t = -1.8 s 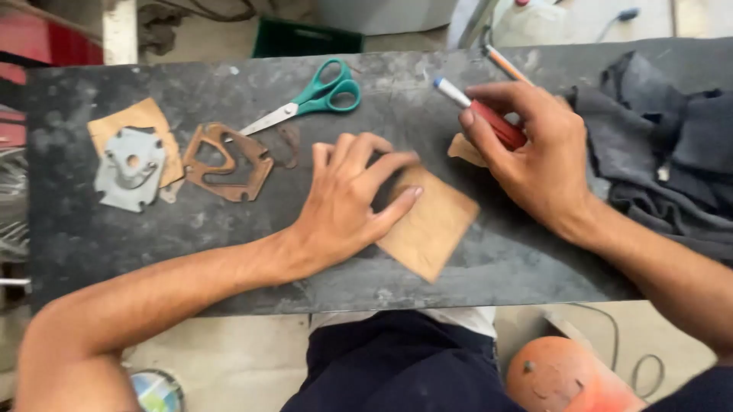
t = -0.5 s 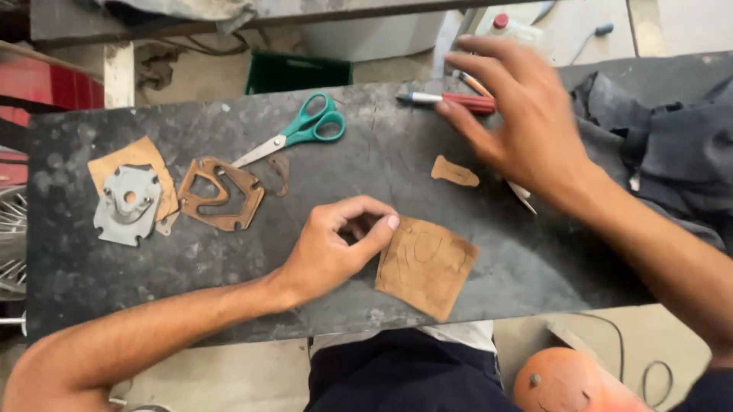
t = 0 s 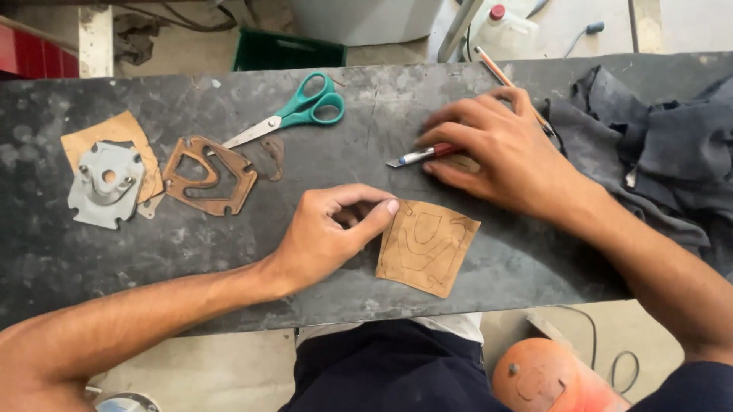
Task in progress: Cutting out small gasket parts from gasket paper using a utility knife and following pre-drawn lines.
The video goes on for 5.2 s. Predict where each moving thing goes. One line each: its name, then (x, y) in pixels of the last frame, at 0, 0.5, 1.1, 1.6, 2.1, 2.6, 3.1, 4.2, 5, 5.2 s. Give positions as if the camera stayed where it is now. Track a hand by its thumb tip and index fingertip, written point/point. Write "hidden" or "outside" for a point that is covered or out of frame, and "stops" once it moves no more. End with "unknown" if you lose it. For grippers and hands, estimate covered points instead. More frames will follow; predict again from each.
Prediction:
brown gasket paper with drawn outlines: (427, 247) (417, 260) (409, 255) (412, 256) (419, 244) (438, 250) (435, 252) (440, 247) (428, 248) (427, 247)
red-handled utility knife: (433, 151) (427, 127) stops
left hand: (393, 208)/(397, 208) (400, 220)/(400, 217) (397, 209)/(399, 217) (400, 218)/(398, 217) (391, 212)/(393, 216) (395, 217)/(402, 218) (401, 222)/(412, 222) (399, 221)/(406, 211) (394, 229)/(399, 221) (392, 227)/(397, 220)
right hand: (430, 167)/(426, 149) (412, 224)/(412, 221) (410, 217)/(413, 214) (409, 224)/(410, 223) (411, 221)/(420, 221) (423, 218)/(415, 209) (417, 225)/(416, 225) (426, 230)/(431, 201) (409, 237)/(435, 203) (407, 235)/(437, 200)

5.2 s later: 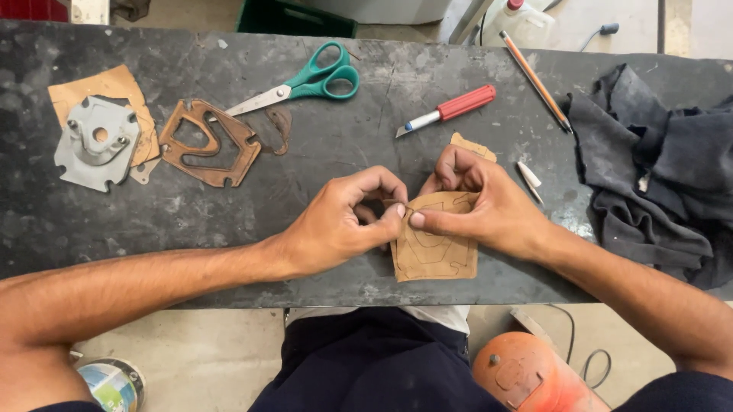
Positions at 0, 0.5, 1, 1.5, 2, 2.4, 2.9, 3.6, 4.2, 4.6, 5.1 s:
brown gasket paper with drawn outlines: (436, 236) (446, 233) (436, 231) (439, 211) (440, 221) (445, 218) (448, 221) (451, 216) (458, 207) stops
left hand: (403, 212)/(408, 205) (412, 211)/(421, 206) (399, 204)/(409, 203) (402, 190)/(419, 173) (409, 191)/(418, 187) (409, 200)/(415, 196) (414, 201)/(420, 196) (412, 199)/(417, 197) (409, 195)/(416, 189) (410, 193)/(416, 181) (407, 198)/(407, 181)
right hand: (416, 221)/(451, 187) (431, 222)/(457, 188) (421, 213)/(465, 184) (432, 188)/(461, 155) (422, 216)/(424, 168) (429, 208)/(435, 164) (427, 211)/(433, 173) (436, 201)/(444, 163) (445, 185)/(456, 151) (445, 177)/(456, 143) (447, 179)/(459, 146)

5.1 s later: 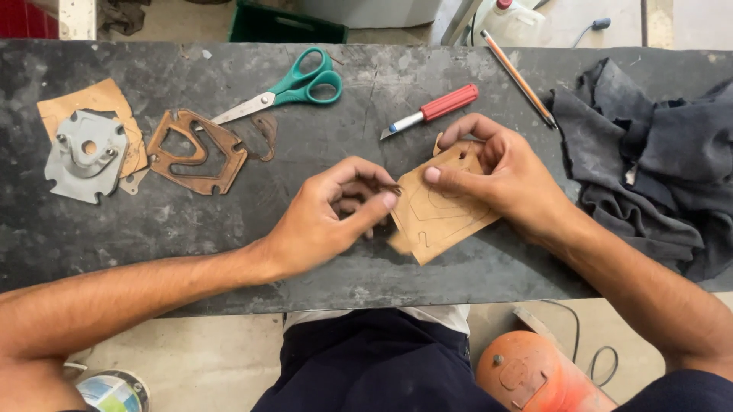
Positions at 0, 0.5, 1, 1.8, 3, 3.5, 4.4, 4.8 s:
brown gasket paper with drawn outlines: (446, 203) (449, 211) (443, 216) (421, 227) (396, 263) (404, 241) (449, 229) (436, 221)
left hand: (390, 199)/(391, 181) (390, 204)/(398, 190) (388, 205)/(382, 203) (387, 193)/(376, 199) (397, 216)/(397, 220) (398, 189)/(400, 180) (403, 194)/(399, 194) (399, 184)/(394, 194)
right hand: (430, 179)/(441, 145) (428, 196)/(423, 156) (420, 205)/(416, 164) (417, 216)/(410, 171) (414, 201)/(408, 198) (416, 193)/(414, 179) (471, 169)/(477, 160) (417, 230)/(425, 208)

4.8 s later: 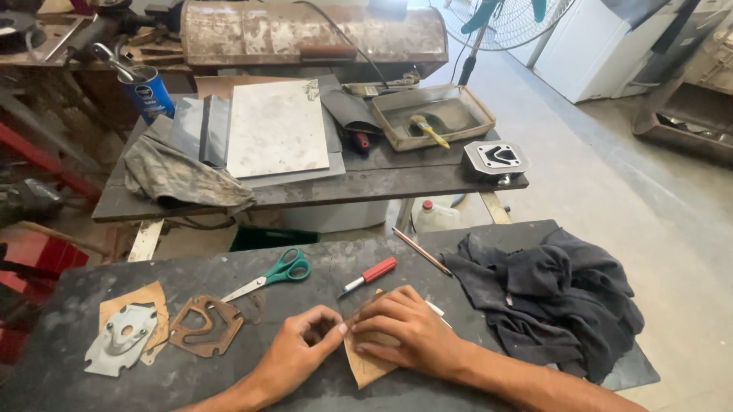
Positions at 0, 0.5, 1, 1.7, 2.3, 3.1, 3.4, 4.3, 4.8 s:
brown gasket paper with drawn outlines: (371, 346) (375, 354) (372, 357) (370, 339) (340, 299) (380, 368) (379, 370) (372, 320) (363, 298)
left hand: (346, 326)/(344, 335) (346, 329)/(341, 337) (346, 329)/(343, 337) (349, 331)/(346, 336) (306, 302)/(303, 300) (350, 340)/(345, 348) (356, 346)/(351, 343) (336, 319)/(333, 306) (332, 306)/(328, 297)
right hand: (354, 348)/(356, 331) (359, 341)/(357, 324) (361, 334)/(360, 323) (371, 317)/(374, 314) (374, 310)/(367, 298) (361, 344)/(364, 325) (360, 340)/(357, 323) (376, 306)/(377, 286) (380, 291)/(377, 284)

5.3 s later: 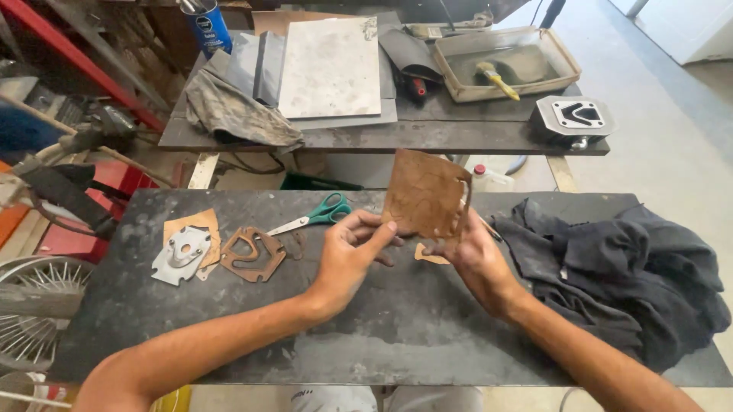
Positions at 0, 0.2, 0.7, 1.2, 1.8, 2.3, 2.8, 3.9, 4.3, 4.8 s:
brown gasket paper with drawn outlines: (427, 197) (460, 215) (458, 212) (429, 223) (412, 279) (412, 271) (416, 254) (421, 307) (414, 303) (415, 301)
left hand: (395, 225)/(392, 225) (424, 241)/(418, 243) (423, 245)/(426, 243) (407, 251)/(402, 233) (377, 257)/(381, 256) (376, 261)/(379, 256) (382, 269)/(382, 264) (391, 282)/(393, 274) (387, 272)/(387, 267) (388, 277)/(391, 275)
right hand: (458, 250)/(442, 193) (434, 235)/(434, 225) (440, 236)/(438, 242) (424, 251)/(431, 260) (406, 267)/(410, 263) (419, 254)/(448, 206) (391, 294)/(391, 248) (404, 302)/(411, 294) (397, 292)/(400, 283) (395, 288)/(396, 283)

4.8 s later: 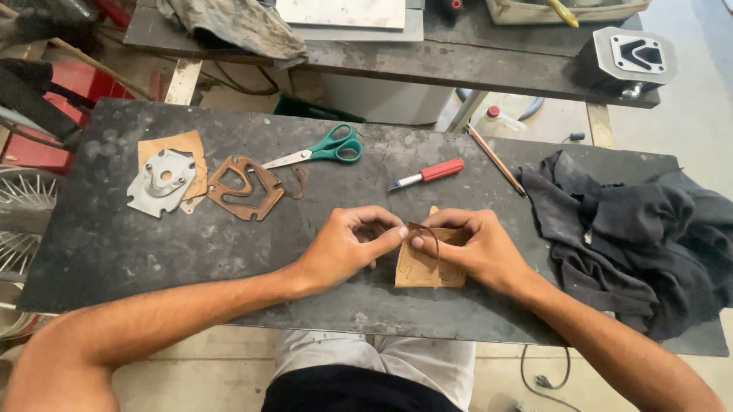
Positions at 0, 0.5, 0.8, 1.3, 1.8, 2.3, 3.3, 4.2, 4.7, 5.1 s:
brown gasket paper with drawn outlines: (432, 259) (429, 260) (425, 263) (420, 269) (429, 265) (431, 263) (437, 251) (416, 278) (421, 268) (418, 271)
right hand: (410, 242)/(411, 235) (414, 239)/(416, 231) (414, 243)/(414, 231) (415, 247)/(415, 242) (418, 256)/(416, 247) (418, 246)/(417, 243) (419, 236)/(419, 235) (407, 250)/(401, 252) (417, 238)/(414, 232) (418, 234)/(410, 231)

